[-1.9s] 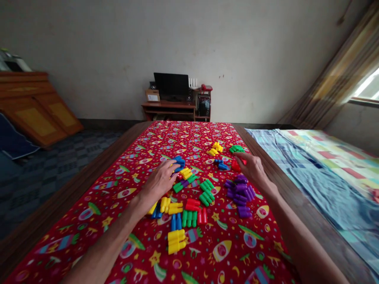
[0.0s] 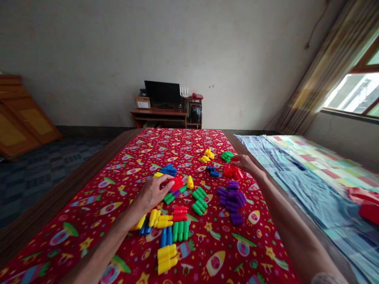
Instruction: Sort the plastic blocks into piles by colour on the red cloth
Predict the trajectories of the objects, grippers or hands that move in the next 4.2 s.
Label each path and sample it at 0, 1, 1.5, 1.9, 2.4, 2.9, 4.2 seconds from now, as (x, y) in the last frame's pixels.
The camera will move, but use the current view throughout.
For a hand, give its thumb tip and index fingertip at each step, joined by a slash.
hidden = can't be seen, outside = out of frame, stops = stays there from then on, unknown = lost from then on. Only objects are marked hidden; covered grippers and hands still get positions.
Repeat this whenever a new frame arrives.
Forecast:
red plastic block: (176, 184) (224, 161) hidden hidden hidden hidden hidden
red plastic block: (180, 213) (180, 213) (180, 213) (178, 217) (220, 166) hidden hidden
red plastic block: hidden hidden hidden hidden hidden (155, 192) (173, 188)
left hand: (174, 182)/(174, 182) (182, 183)/(186, 182) (155, 174)/(160, 172) (156, 186)/(157, 172) (156, 193)/(160, 173) (159, 184)/(163, 174) (177, 182)/(175, 169)
right hand: (230, 161)/(232, 164) (228, 166)/(227, 167) (243, 164)/(245, 173) (183, 214)/(180, 216) (219, 166)/(217, 159) (241, 165)/(238, 161) unknown

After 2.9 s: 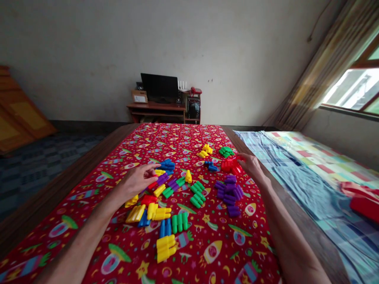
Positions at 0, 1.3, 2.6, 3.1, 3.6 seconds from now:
red plastic block: (153, 186) (171, 182) (225, 161) hidden hidden
left hand: (157, 178)/(161, 168) (175, 176)/(173, 163) (180, 177)/(182, 174) (162, 168)/(165, 167) (149, 165)/(155, 164)

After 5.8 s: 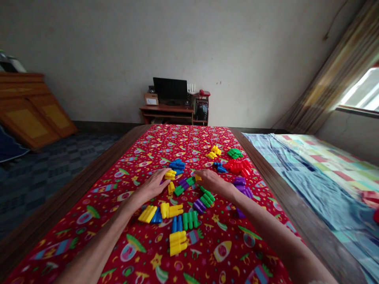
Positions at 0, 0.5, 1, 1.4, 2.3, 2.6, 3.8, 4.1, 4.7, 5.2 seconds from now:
yellow plastic block: (198, 177) (215, 148) hidden hidden hidden hidden hidden hidden hidden hidden
yellow plastic block: (171, 174) (168, 181) (170, 173) (178, 170) hidden hidden hidden hidden hidden hidden
yellow plastic block: (147, 195) (147, 195) (147, 195) (146, 194) (146, 194) (157, 184) (216, 146) hidden hidden hidden
left hand: (170, 180)/(171, 175) (171, 184)/(171, 181) (170, 172)/(167, 166) (177, 171)/(174, 167) (152, 188)/(156, 182) (159, 191)/(159, 180) (155, 170)/(157, 168) (154, 171)/(158, 170) (155, 172)/(159, 170) (152, 223)/(159, 201)
right hand: (199, 184)/(195, 176) (216, 150)/(214, 148) (212, 149)/(211, 151) (179, 177)/(173, 173) (225, 143)/(223, 147) (204, 156)/(202, 159) (217, 140)/(218, 143) (212, 143)/(214, 146) (201, 155)/(204, 160) (174, 216)/(172, 211)

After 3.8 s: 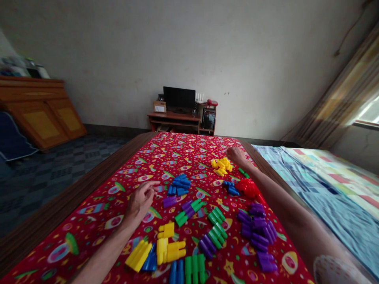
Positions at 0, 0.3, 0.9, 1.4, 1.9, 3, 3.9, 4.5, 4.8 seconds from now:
yellow plastic block: (166, 230) (166, 230) (166, 230) (166, 230) (173, 235) (187, 203) (233, 164) hidden hidden
yellow three-peg block: (139, 256) (139, 256) (139, 256) (138, 258) hidden (169, 230) (171, 212) (182, 200) (206, 164)
yellow plastic block: (162, 251) (162, 251) (162, 251) (162, 251) (183, 233) stops
yellow plastic block: (176, 251) (176, 251) (176, 251) (174, 249) (203, 201) hidden hidden hidden hidden
left hand: (156, 188)/(159, 184) (155, 189)/(159, 186) (155, 190)/(161, 186) (145, 266)/(157, 231) (178, 229)/(183, 215) (185, 205)/(185, 193) (172, 219)/(175, 207) (180, 201)/(180, 202) (173, 195)/(176, 194)
right hand: (227, 153)/(228, 156) (221, 156)/(223, 160) (211, 172)/(214, 179) (174, 258)/(173, 248) (202, 207)/(197, 205) (190, 202)/(189, 203) (232, 160)/(233, 163) (185, 206)/(185, 208) (211, 165)/(214, 171)

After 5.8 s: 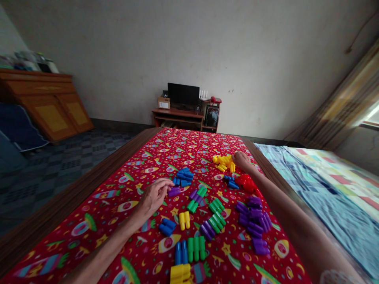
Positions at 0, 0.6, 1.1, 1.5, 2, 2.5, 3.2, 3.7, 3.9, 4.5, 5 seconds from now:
blue plastic block: (187, 176) (187, 176) (187, 176) (187, 176) (208, 178) (216, 190) (232, 184) hidden hidden hidden hidden
blue plastic block: (185, 183) (185, 183) (185, 183) (185, 183) (185, 183) (190, 194) (218, 177) stops
left hand: (168, 186)/(173, 189) (164, 186)/(168, 188) (163, 186)/(169, 188) (164, 186)/(169, 189) (164, 185)/(170, 188) (197, 195)/(200, 189) (215, 180)/(221, 170) (214, 179)/(219, 173) (208, 180)/(213, 175) (188, 186)/(193, 183) (193, 214)/(199, 199)
right hand: (234, 157)/(234, 161) (230, 156)/(233, 161) (222, 169)/(224, 174) (195, 178)/(193, 173) (212, 179)/(211, 182) (215, 193)/(212, 189) (240, 181)/(238, 176) unknown

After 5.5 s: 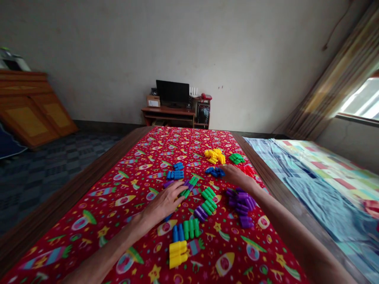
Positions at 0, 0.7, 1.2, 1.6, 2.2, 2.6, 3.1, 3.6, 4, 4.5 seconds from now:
blue plastic block: (179, 175) (184, 175) (190, 178) (218, 164) (219, 170) hidden hidden hidden hidden hidden
blue plastic block: (171, 175) (176, 178) (181, 175) (206, 171) (211, 173) hidden hidden hidden hidden hidden
blue plastic block: (178, 166) (178, 166) (178, 166) (178, 166) (178, 166) (178, 165) (175, 176) (189, 171) (219, 169) hidden
left hand: (182, 196)/(188, 189) (179, 181)/(182, 175) (184, 175)/(186, 174) (205, 175)/(208, 170) (210, 175)/(210, 171) (180, 169)/(183, 162) (174, 169)/(177, 165) (176, 171)/(179, 170) stops
right hand: (224, 175)/(219, 172) (204, 175)/(202, 177) (194, 180)/(189, 180) (221, 168)/(214, 165) (224, 168)/(218, 166) (211, 174)/(210, 178) (185, 180)/(184, 179) (190, 178)/(186, 170) (217, 171)/(215, 167) (163, 223)/(164, 220)

